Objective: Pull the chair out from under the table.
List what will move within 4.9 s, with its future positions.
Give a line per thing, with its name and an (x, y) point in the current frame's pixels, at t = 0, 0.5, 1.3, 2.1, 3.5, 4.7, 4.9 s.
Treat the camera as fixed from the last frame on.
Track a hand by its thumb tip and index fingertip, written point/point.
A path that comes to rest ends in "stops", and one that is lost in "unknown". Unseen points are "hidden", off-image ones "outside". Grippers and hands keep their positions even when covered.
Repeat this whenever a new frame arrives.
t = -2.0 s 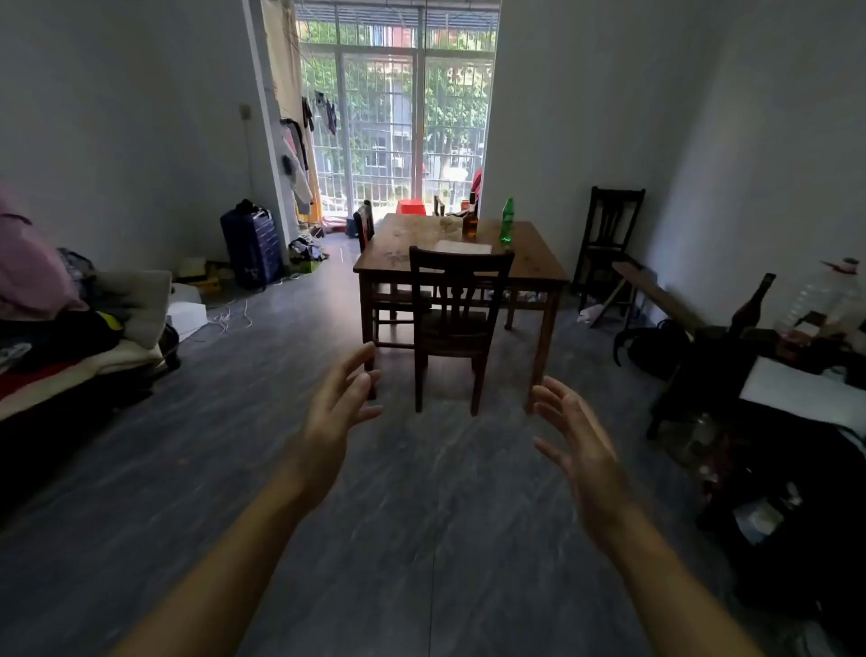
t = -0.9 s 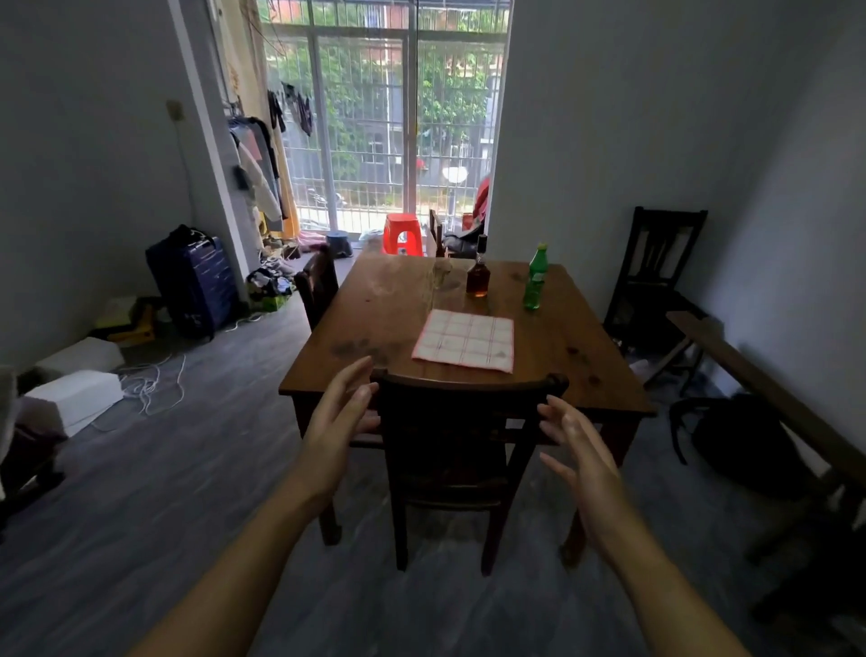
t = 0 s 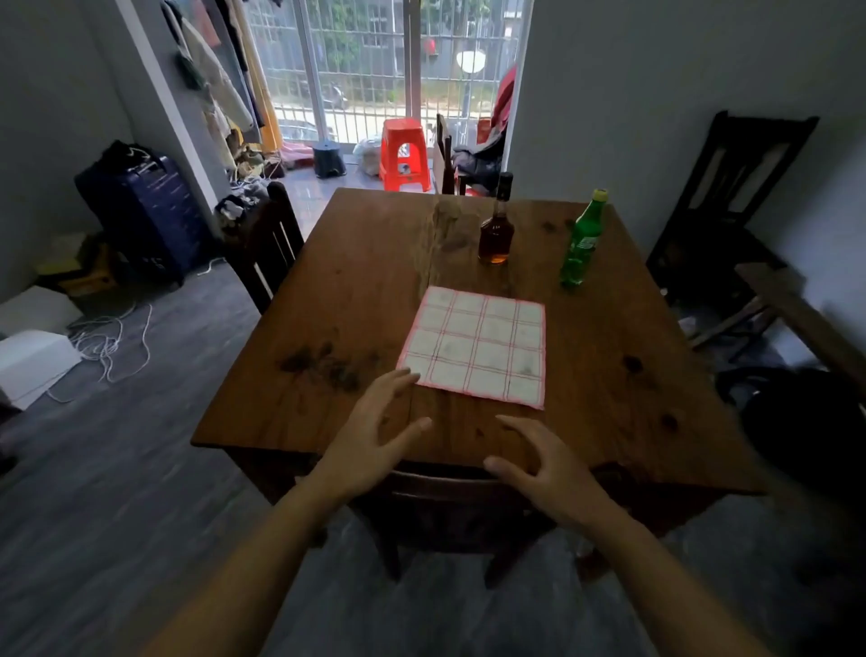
dark wooden chair with curved top rail: (451, 512) (459, 521) (456, 518) outside hidden hidden hidden
left hand: (431, 418)/(422, 371) (418, 496)/(423, 477) (419, 503)/(425, 477) outside unknown
right hand: (485, 457)/(494, 416) (493, 504)/(487, 478) (503, 504)/(488, 479) outside unknown

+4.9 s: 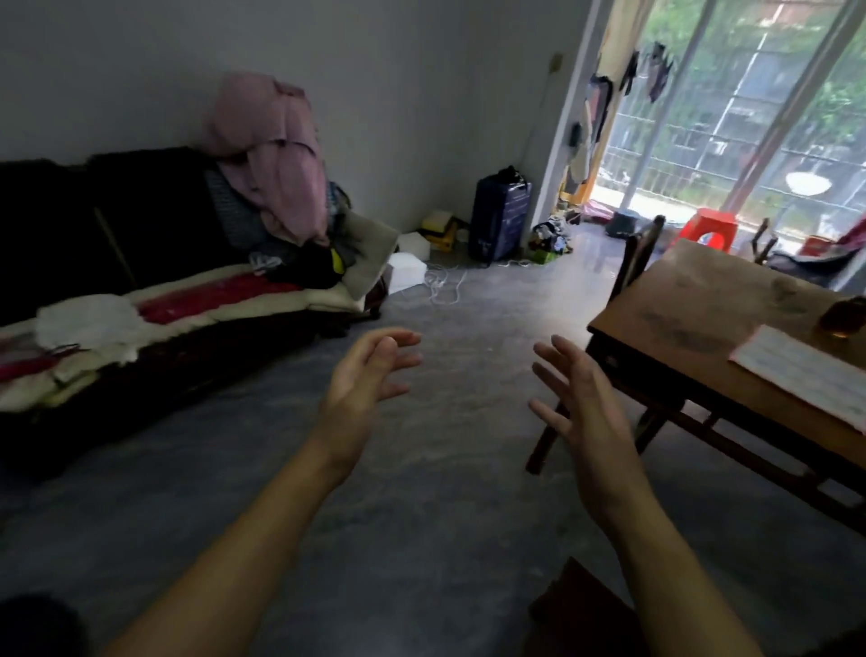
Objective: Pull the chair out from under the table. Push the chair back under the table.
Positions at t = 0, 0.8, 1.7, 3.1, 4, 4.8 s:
dark wooden chair with straight top rail: (633, 298) (633, 298) (633, 298) (633, 298) (633, 298) (615, 287)
left hand: (393, 338)/(418, 336) (353, 161)/(368, 168) (449, 114)/(458, 120) (659, 142)/(665, 149) (640, 213)/(656, 224) (628, 237)/(637, 238)
right hand: (575, 361)/(549, 338) (423, 174)/(422, 172) (488, 119)/(490, 120) (663, 145)/(675, 156) (626, 223)/(647, 240) (623, 242)/(634, 243)

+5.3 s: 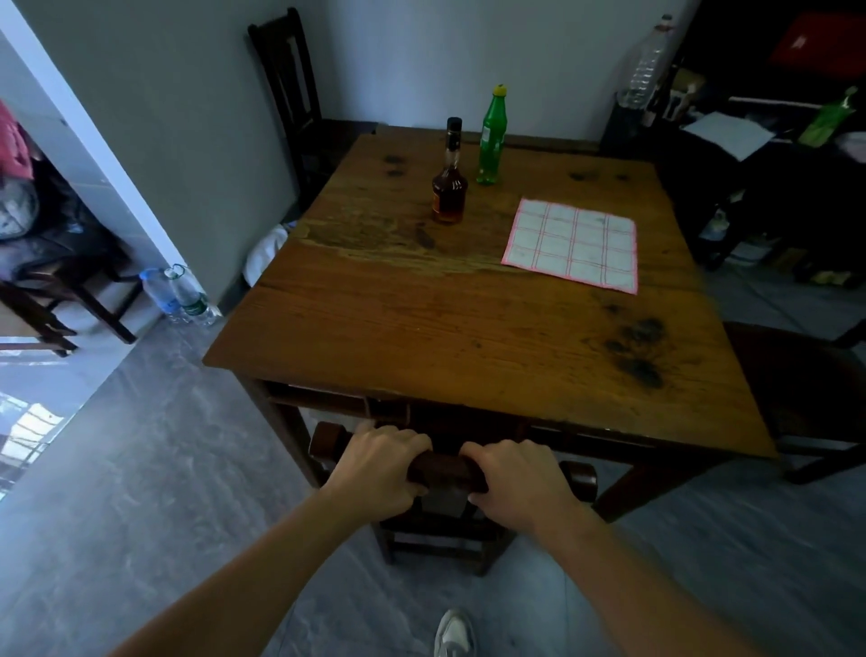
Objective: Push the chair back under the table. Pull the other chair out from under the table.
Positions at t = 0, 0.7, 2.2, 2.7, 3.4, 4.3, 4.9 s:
dark wooden chair with straight top rail: (447, 494) (437, 607) outside outside stops
left hand: (429, 482)/(428, 457) outside outside unknown
right hand: (463, 492)/(457, 458) outside outside unknown

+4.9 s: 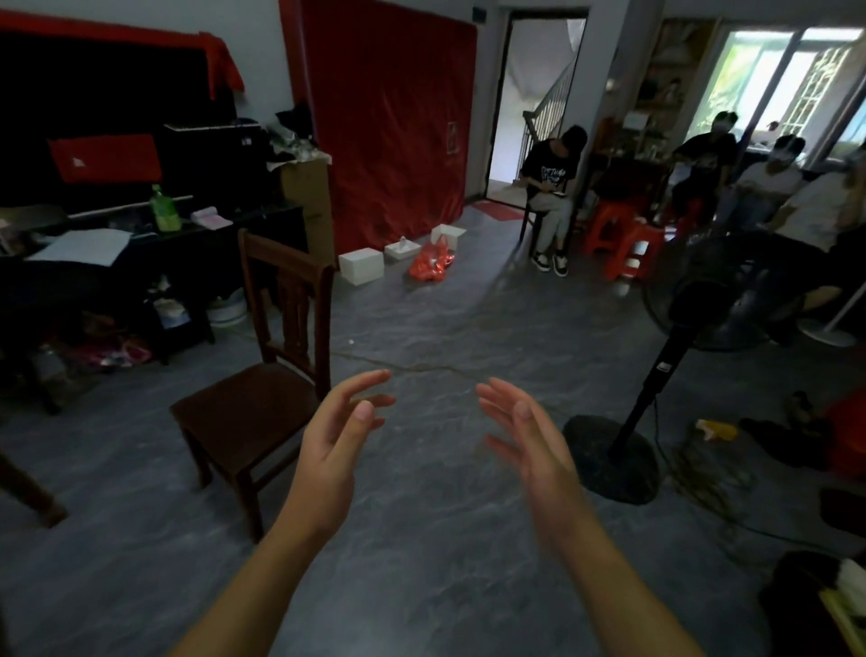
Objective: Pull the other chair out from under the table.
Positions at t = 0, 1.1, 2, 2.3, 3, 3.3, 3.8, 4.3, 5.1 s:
dark wooden chair with curved top rail: (268, 393) (268, 393) (268, 393) (268, 393) (268, 393) (271, 382) (272, 374) (272, 359) (265, 382)
left hand: (370, 397)/(386, 373) (354, 184)/(354, 181) (234, 202)/(222, 208) (270, 211)/(256, 220) (310, 229)/(295, 236) (308, 260)/(300, 261) (305, 263)/(295, 264) (288, 252)/(276, 252) (280, 288)/(258, 283)
right hand: (513, 402)/(483, 387) (397, 182)/(388, 186) (238, 192)/(225, 204) (246, 209)/(237, 218) (309, 237)/(284, 249) (293, 255)/(285, 258) (286, 253)/(282, 252) (274, 244)/(262, 243) (265, 268)/(250, 268)

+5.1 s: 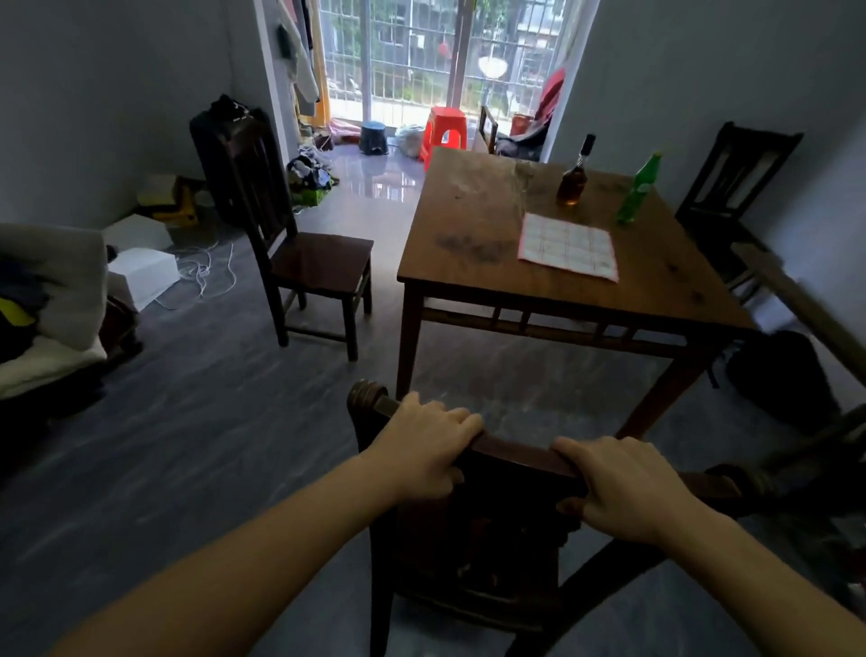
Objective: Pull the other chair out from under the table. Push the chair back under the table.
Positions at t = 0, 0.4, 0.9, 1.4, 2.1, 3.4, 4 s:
dark wooden chair with curved top rail: (490, 526) (446, 467) (403, 443) (331, 455) (245, 450) (214, 454) (224, 454)
left hand: (464, 468)/(477, 424) (404, 359)/(424, 326) (332, 299)/(359, 276) (231, 293)/(257, 279) (111, 282)/(124, 273) (58, 275)/(68, 272) (68, 141)/(107, 149)
right hand: (553, 503)/(550, 462) (465, 393)/(473, 367) (357, 331)/(370, 315) (213, 336)/(237, 324) (62, 326)/(83, 311) (8, 307)/(16, 300) (26, 148)/(67, 155)

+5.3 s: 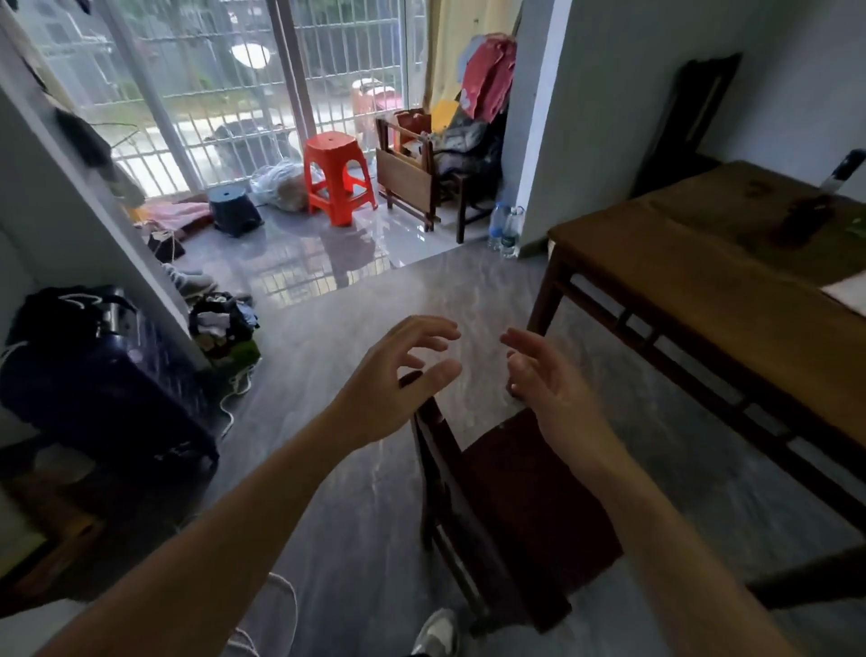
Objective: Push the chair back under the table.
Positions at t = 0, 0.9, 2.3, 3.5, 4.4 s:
dark wooden chair with straight top rail: (507, 508) (507, 508) (572, 555) outside outside
left hand: (457, 359)/(458, 336) (455, 423)/(484, 409) (594, 528)/(626, 501) outside outside
right hand: (511, 355)/(503, 328) (420, 449)/(493, 428) (639, 572)/(655, 529) outside outside

